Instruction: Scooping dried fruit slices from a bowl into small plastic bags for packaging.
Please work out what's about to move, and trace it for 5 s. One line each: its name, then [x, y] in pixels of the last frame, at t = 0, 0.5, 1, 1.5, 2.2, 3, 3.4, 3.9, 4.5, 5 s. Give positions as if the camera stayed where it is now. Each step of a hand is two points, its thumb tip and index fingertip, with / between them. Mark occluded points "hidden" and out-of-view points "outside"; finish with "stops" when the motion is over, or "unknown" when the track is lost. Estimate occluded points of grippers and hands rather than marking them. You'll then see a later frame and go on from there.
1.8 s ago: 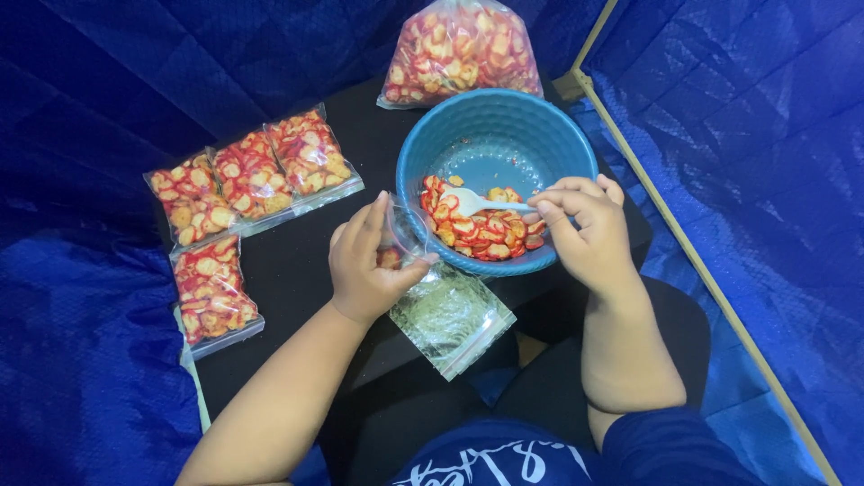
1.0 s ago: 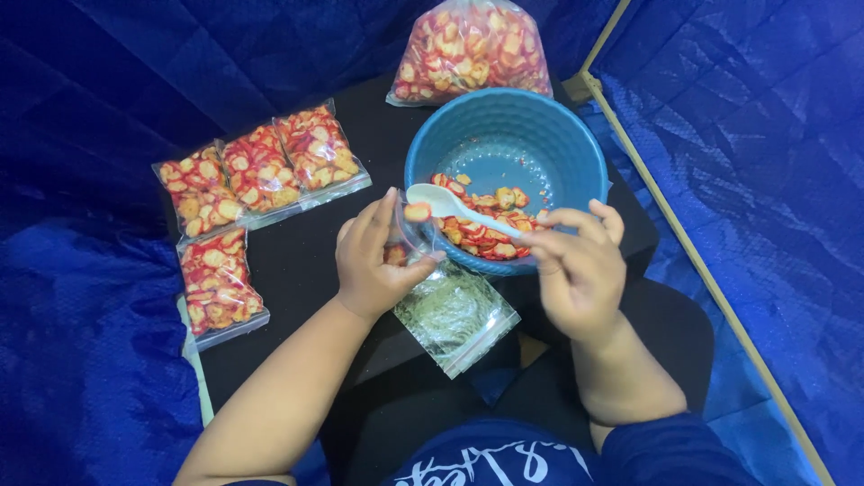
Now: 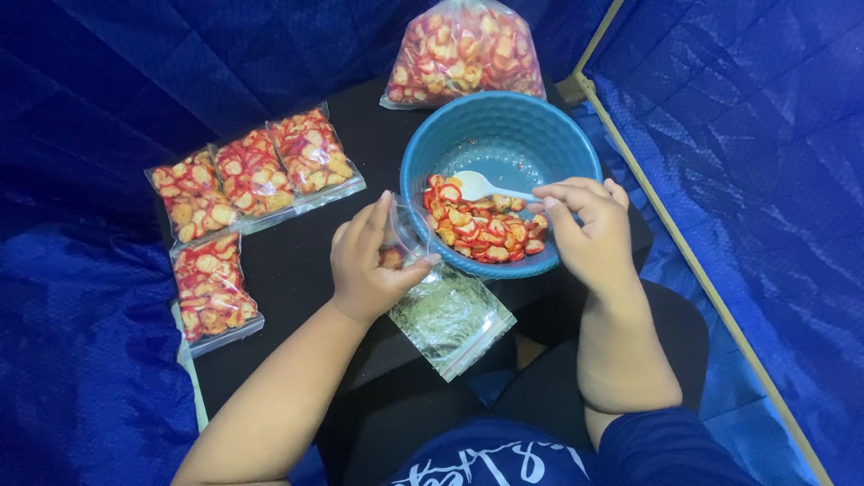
white plastic spoon: [497, 190] [489, 197] [524, 206] [520, 222] stops
small clear zip bag, partly filled with fruit slices: [404, 240] [405, 240] [404, 239] [380, 229] [440, 248] [440, 232] [427, 236] [423, 235] [450, 243] [437, 247]
left hand: [436, 256]/[384, 190] [435, 255]/[386, 189] [435, 255]/[384, 190] [423, 248]/[351, 177] [455, 299]/[444, 272] [441, 294]/[427, 260] [430, 294]/[416, 258] [423, 294]/[394, 245] [436, 299]/[421, 262] [422, 296]/[420, 268]
right hand: [549, 201]/[535, 197] [563, 223]/[547, 218] [572, 231]/[548, 225] [510, 300]/[510, 284] [472, 284]/[478, 235] [463, 290]/[465, 238] [463, 287]/[466, 235] [468, 287]/[474, 228] stops

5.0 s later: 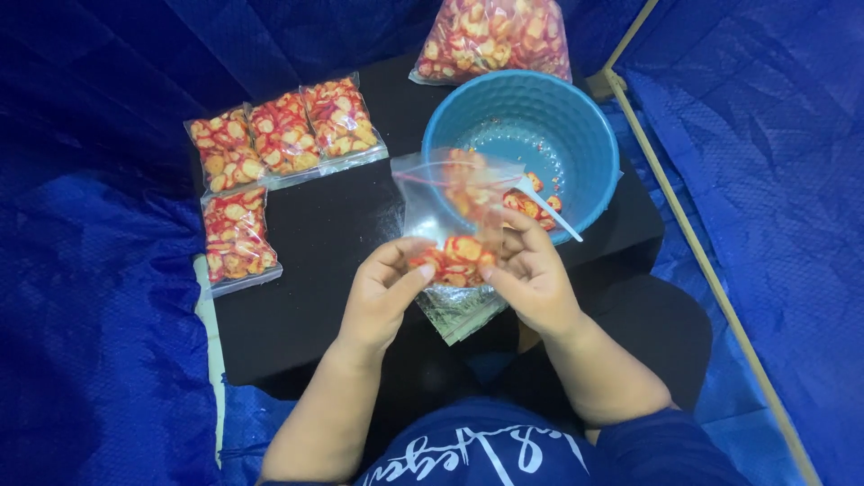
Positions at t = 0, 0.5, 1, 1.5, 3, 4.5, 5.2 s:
small clear zip bag, partly filled with fruit slices: [454, 221] [423, 222] [434, 230] [460, 233] [465, 204] [442, 166] [443, 192]
left hand: [433, 269]/[434, 241] [441, 276]/[438, 248] [445, 282]/[440, 246] [442, 279]/[447, 262] [410, 237]/[423, 225] [471, 232]/[412, 121] [480, 239]/[444, 151]
right hand: [482, 269]/[494, 205] [469, 278]/[480, 209] [471, 275]/[478, 212] [474, 277]/[468, 244] [510, 214]/[524, 225] [447, 191]/[447, 187] [523, 218]/[527, 185]

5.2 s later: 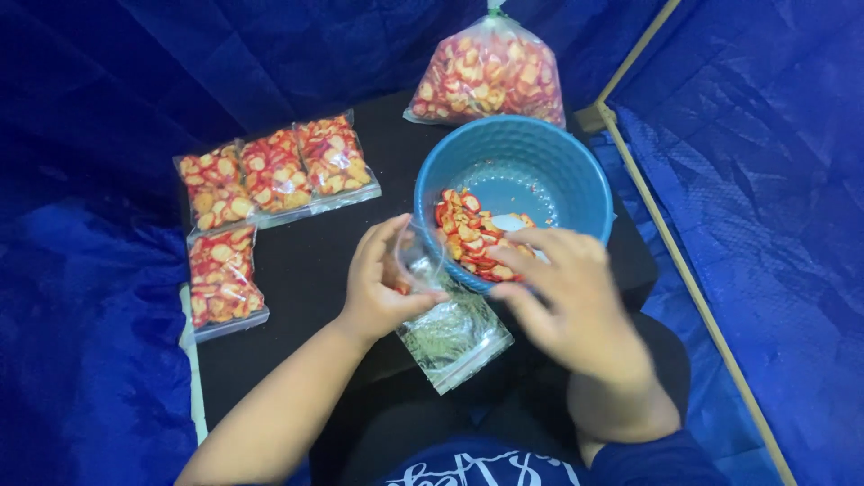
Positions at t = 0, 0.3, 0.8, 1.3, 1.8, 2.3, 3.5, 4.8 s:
white plastic spoon: [518, 229] [520, 239] [522, 223] [533, 191] [509, 212] [506, 208] [511, 220] [462, 228]
small clear zip bag, partly filled with fruit slices: [414, 258] [397, 253] [390, 256] [380, 251] [398, 255] [399, 257] [411, 268] [403, 262]
left hand: [454, 302]/[413, 218] [434, 292]/[385, 209] [433, 295]/[376, 215] [423, 287]/[360, 207] [434, 293]/[379, 211] [438, 295]/[384, 214] [445, 308]/[405, 221] [438, 296]/[387, 217]
right hand: [491, 291]/[493, 258] [530, 274]/[537, 254] [547, 244]/[538, 244] [548, 204]/[540, 197] [541, 210]/[527, 218] [540, 215]/[532, 215] [566, 223]/[545, 226] [540, 245]/[517, 245]

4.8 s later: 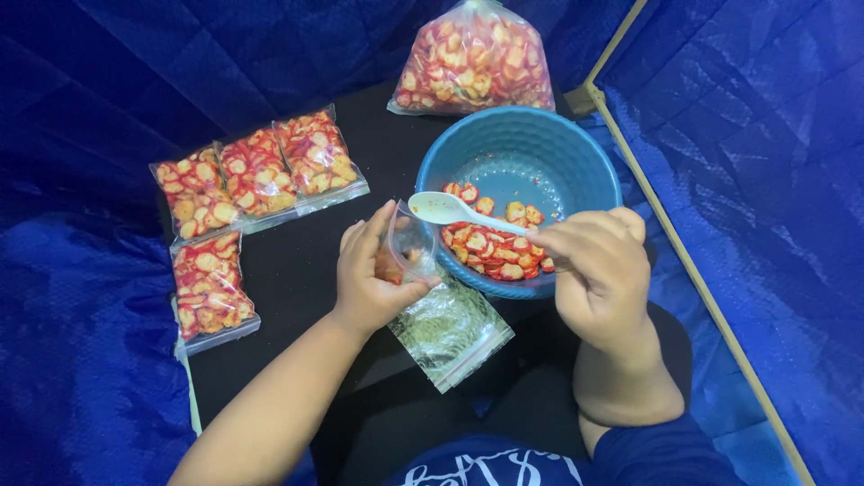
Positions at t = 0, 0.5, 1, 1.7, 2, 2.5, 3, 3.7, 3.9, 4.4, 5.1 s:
white plastic spoon: [473, 216] [533, 176] [522, 212] [535, 189] [521, 216] [522, 211] [528, 200] [517, 203] [519, 205] [523, 208] [529, 197]
right hand: [550, 233]/[526, 234] [590, 192]/[563, 188] [596, 211]/[567, 215] [601, 199]/[569, 196] [590, 210]/[558, 215] [593, 208]/[569, 212] [595, 203]/[573, 202] [585, 206]/[559, 208] [588, 207]/[563, 209] [593, 210]/[571, 208] [594, 202]/[565, 200]

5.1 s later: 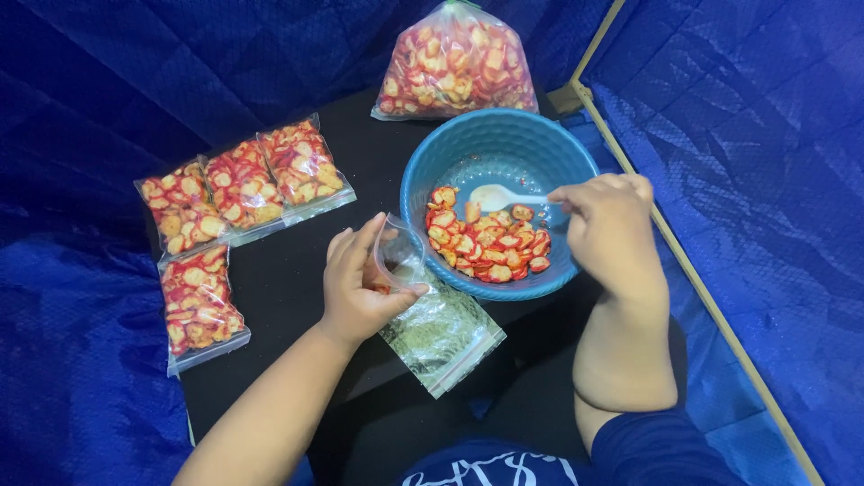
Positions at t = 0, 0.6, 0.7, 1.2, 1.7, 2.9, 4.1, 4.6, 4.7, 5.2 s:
white plastic spoon: [514, 198] [511, 203] [510, 204] [459, 217] [499, 180] [511, 176] [512, 212] [515, 211] [516, 209] [453, 224]
right hand: [579, 201]/[550, 200] [582, 200]/[557, 204] [582, 202]/[561, 204] [542, 229]/[508, 225] [558, 195]/[535, 188] [580, 192]/[547, 181] [585, 206]/[553, 203] [591, 209]/[561, 206] [594, 204]/[564, 202] [552, 232]/[506, 218]

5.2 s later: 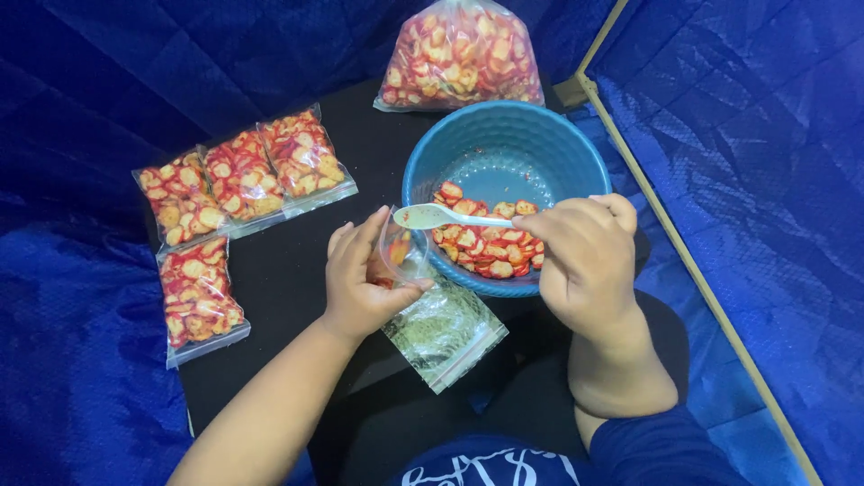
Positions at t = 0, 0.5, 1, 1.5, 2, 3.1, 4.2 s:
white plastic spoon: [456, 219] [514, 179] [532, 187] [565, 198] [531, 202] [511, 190] [520, 187]
right hand: [556, 228]/[510, 214] [581, 191]/[565, 181] [577, 191]/[579, 196] [615, 208]/[612, 206] [554, 206]/[564, 205] [549, 195]/[540, 190] [579, 188]/[576, 176]

